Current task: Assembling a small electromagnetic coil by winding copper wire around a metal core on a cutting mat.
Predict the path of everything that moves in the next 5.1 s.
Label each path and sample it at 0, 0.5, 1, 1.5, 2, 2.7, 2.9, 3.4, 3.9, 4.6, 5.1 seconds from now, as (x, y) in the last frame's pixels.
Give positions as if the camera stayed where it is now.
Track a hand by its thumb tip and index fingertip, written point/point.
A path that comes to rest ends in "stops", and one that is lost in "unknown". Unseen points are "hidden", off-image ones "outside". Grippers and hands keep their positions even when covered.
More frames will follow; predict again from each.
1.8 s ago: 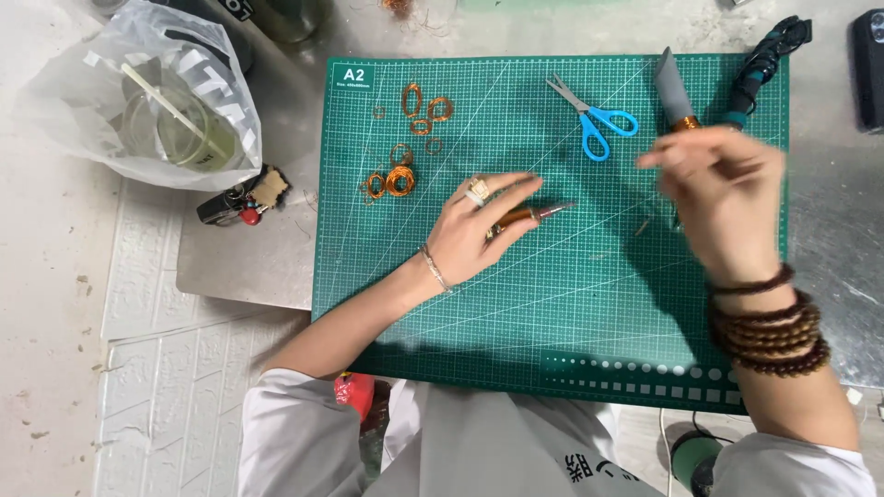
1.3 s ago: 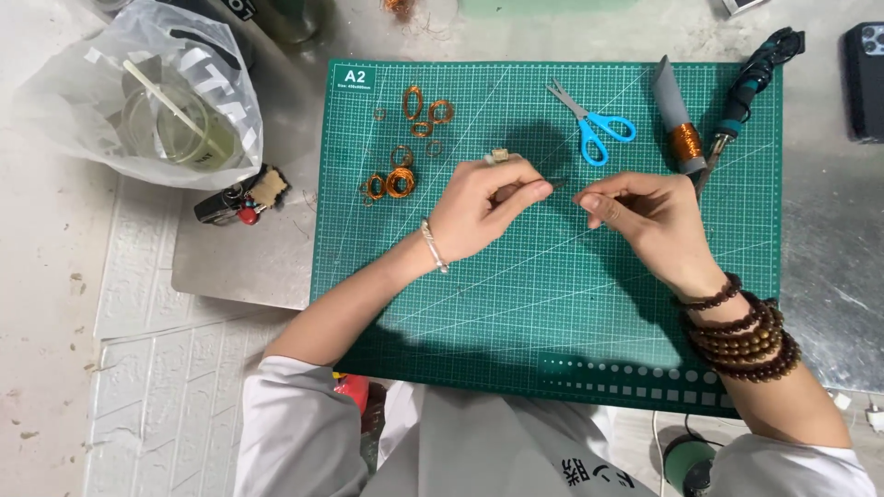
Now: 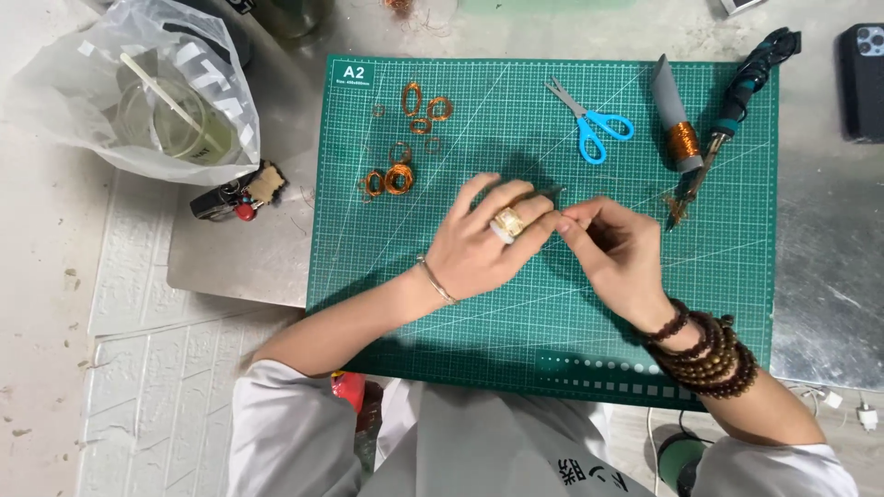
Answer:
loose tangled strand of thin copper wire: (558, 217) (550, 224) (566, 208) (576, 194) (571, 226) (545, 184) (543, 169) (621, 184) (649, 196) (674, 199) (677, 210)
left hand: (551, 226)/(555, 217) (537, 226)/(540, 220) (468, 210)/(471, 211) (422, 181)/(421, 173) (558, 233)/(552, 227) (466, 182)/(472, 182) (427, 164)/(442, 176) (523, 239)/(524, 199) (512, 236)/(530, 207) (508, 231)/(523, 203) (507, 232)/(523, 204)
right hand: (562, 215)/(558, 219) (559, 222)/(552, 230) (590, 202)/(585, 215) (600, 192)/(592, 205) (583, 221)/(576, 223) (629, 196)/(619, 199) (632, 185)/(624, 193) (680, 142)/(675, 164) (712, 112)/(703, 132) (749, 108)/(740, 127) (828, 101)/(816, 115)

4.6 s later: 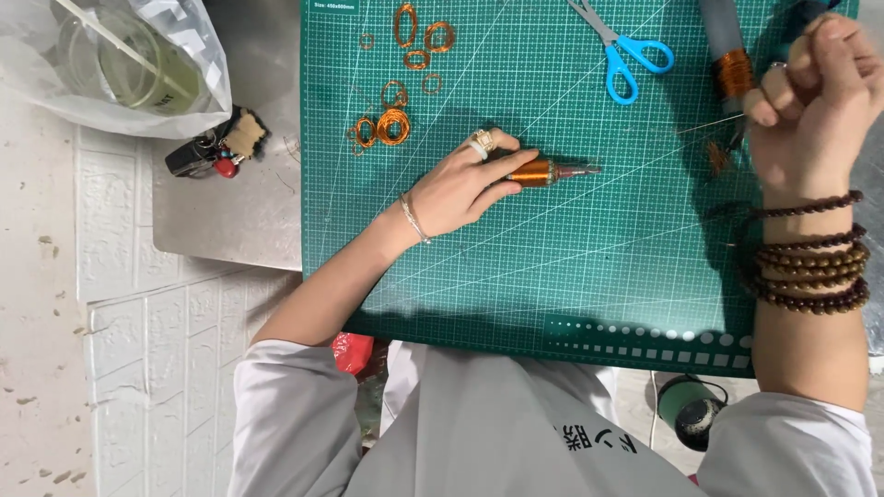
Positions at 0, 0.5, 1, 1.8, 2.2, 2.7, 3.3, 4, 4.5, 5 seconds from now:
copper-wound metal core: (532, 173) (531, 173) (530, 179) (533, 164) (533, 164) (533, 164) (540, 155) (530, 168) (533, 166) (533, 174)
loose tangled strand of thin copper wire: (714, 145) (716, 159) (666, 129) (591, 162) (589, 166) (586, 153) (581, 151) (567, 154) (568, 157) (559, 164)
left hand: (516, 185)/(535, 151) (515, 186)/(534, 152) (522, 184)/(535, 148) (576, 165)/(583, 173) (580, 169)/(582, 178) (556, 150)/(548, 162) (522, 160)/(526, 156) (520, 186)/(521, 185) (520, 185)/(537, 184) (529, 183)/(545, 164)
right hand: (827, 26)/(812, 52) outside (680, 124)/(670, 128) (606, 169)/(605, 165) (602, 169)/(598, 162) (619, 161)/(612, 158) (596, 154)/(594, 152) (578, 150)/(575, 149) (578, 155)/(577, 154) (572, 160)/(569, 159)

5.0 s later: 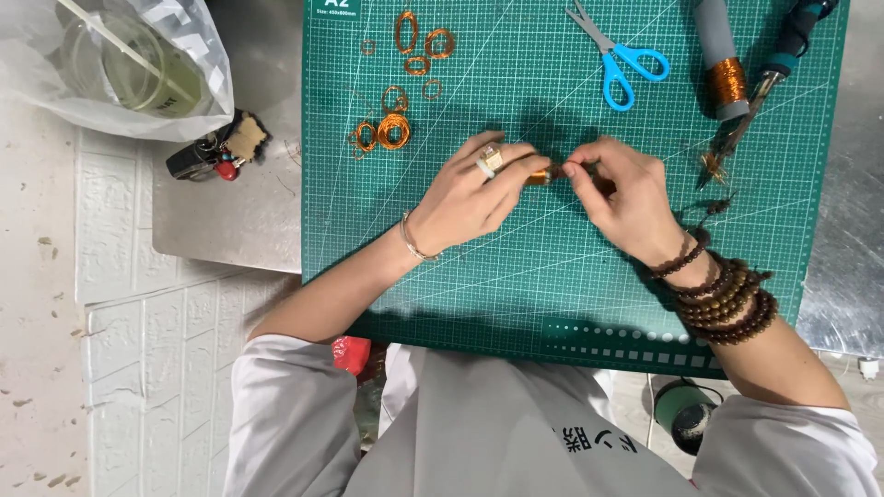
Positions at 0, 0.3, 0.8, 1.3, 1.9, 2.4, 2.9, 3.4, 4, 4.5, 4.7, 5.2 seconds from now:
loose tangled strand of thin copper wire: (559, 167) (556, 169) (554, 171) (560, 170) (583, 165) (580, 169) (565, 176) (554, 176) (554, 176) (565, 180) (559, 181) (556, 185)
left hand: (530, 185)/(546, 167) (539, 177)/(544, 168) (537, 175)/(540, 168) (528, 177)/(532, 175) (512, 188)/(525, 164) (512, 194)/(524, 168) (514, 199)/(526, 166) (515, 199)/(518, 177) (514, 197)/(512, 183) (513, 195)/(511, 186) stops
right hand: (572, 163)/(569, 162) (566, 168)/(565, 166) (565, 171)/(561, 170) (576, 167)/(563, 170) (592, 159)/(590, 161) (591, 168)/(589, 170) (574, 173)/(574, 176) (565, 181)/(566, 177) (566, 181)/(564, 177) (578, 185)/(575, 179) (571, 178)/(569, 177) (572, 184)/(565, 181)

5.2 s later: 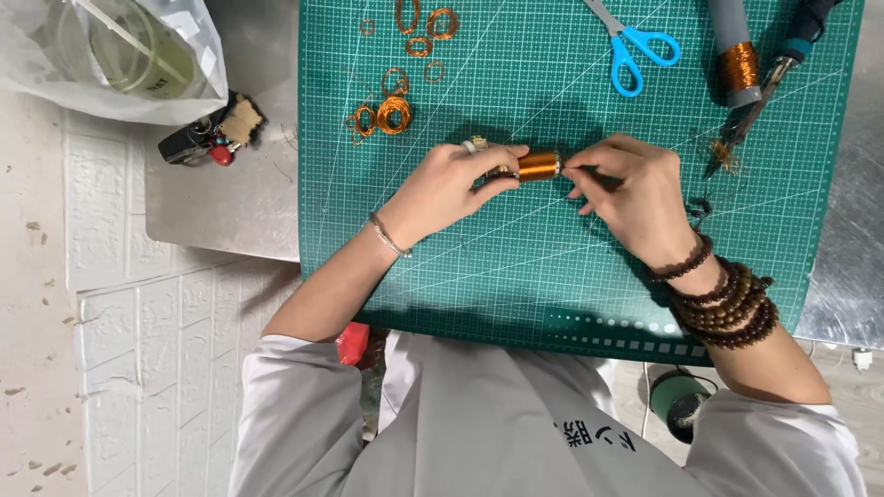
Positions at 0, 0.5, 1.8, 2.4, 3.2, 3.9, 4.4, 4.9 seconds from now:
copper-wound metal core: (537, 166) (538, 162) (534, 155) (533, 158) (532, 156) (525, 156) (505, 162) (517, 160)
loose tangled strand of thin copper wire: (562, 171) (728, 154) (728, 154) (728, 154) hidden hidden (705, 165) (704, 162)
left hand: (516, 186)/(517, 176) (508, 169)/(507, 166) (413, 92)/(417, 92) (469, 116)/(467, 106) (536, 80)/(553, 42) (508, 173)/(510, 145) (505, 116)/(539, 131) (517, 118)/(537, 149)
right hand: (578, 170)/(571, 167) (577, 176)/(573, 139) (591, 155)/(582, 129) (579, 168)/(546, 154) (558, 131)/(579, 152) (549, 135)/(564, 137) (551, 141)/(520, 156) (566, 155)/(573, 161)

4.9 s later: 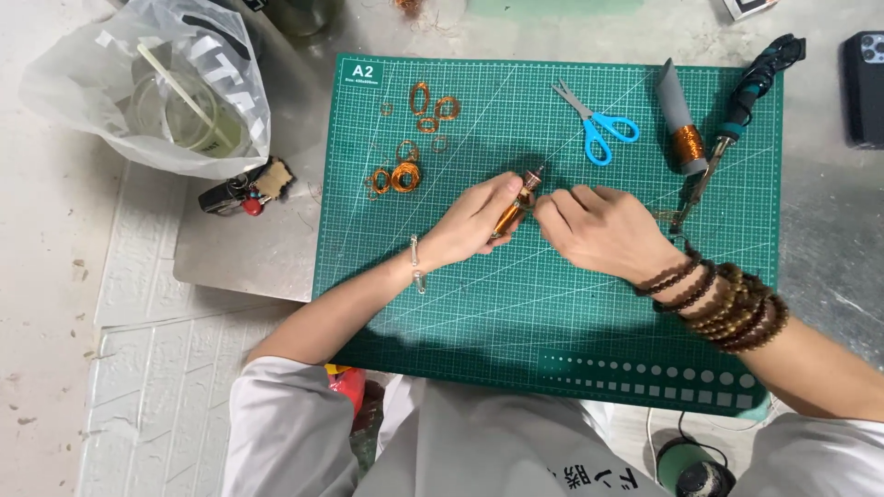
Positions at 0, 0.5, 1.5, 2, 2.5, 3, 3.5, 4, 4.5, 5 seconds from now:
copper-wound metal core: (511, 214) (514, 226) (512, 229) (501, 208) (485, 181) (514, 197) (520, 199) (522, 200) (508, 199) (503, 201)
loose tangled strand of thin copper wire: (666, 217) (665, 221) hidden hidden (599, 215) (657, 263) (662, 261) stops
left hand: (510, 180)/(528, 206) (516, 193)/(529, 220) (521, 185)/(543, 224) (512, 188)/(533, 186) (496, 178)/(507, 146) (511, 204)/(507, 180) (512, 208)/(515, 199) stops
right hand: (552, 209)/(557, 214) (552, 213)/(574, 230) (572, 196)/(583, 213) (585, 236)/(576, 248) (686, 223)/(664, 245) (730, 189)/(715, 208) (744, 194)/(732, 214) (829, 172)/(821, 181) (531, 216)/(524, 201) (527, 198)/(532, 205)

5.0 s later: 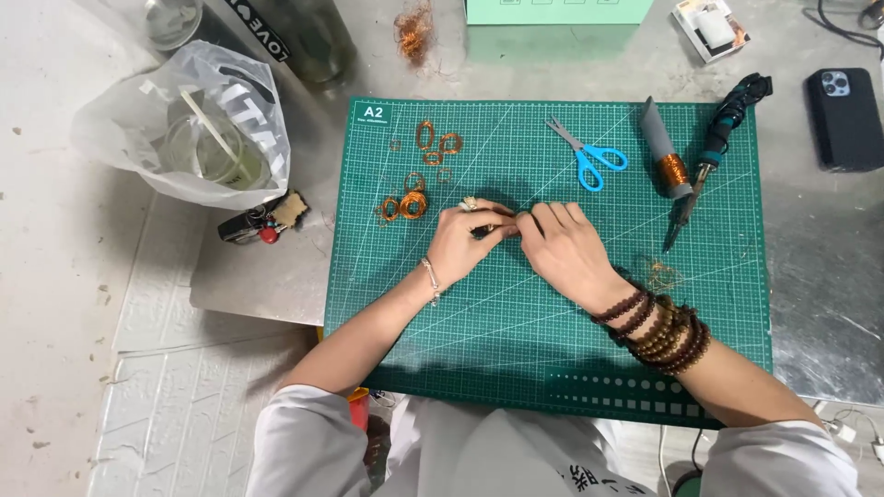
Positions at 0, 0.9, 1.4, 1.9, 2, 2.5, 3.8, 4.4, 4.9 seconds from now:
copper-wound metal core: (506, 226) (520, 227) (522, 225) (526, 226) (525, 227) (525, 228) (522, 235) (522, 234) (528, 229)
loose tangled strand of thin copper wire: (659, 273) (709, 245) (665, 210) stops
left hand: (513, 229)/(516, 228) (512, 232)/(515, 227) (513, 231)/(516, 224) (519, 232)/(518, 224) (519, 233)/(519, 227) (524, 243)/(528, 242) (516, 249)/(521, 227) (519, 245)/(522, 227) (530, 241)/(532, 236)
right hand: (528, 224)/(533, 230) (609, 205)/(617, 217) (754, 193)/(772, 196) (760, 207)/(754, 207) (718, 222)/(706, 225) (530, 267)/(526, 254) (581, 220)/(572, 220) (566, 235)/(557, 234) (563, 237)/(551, 237)

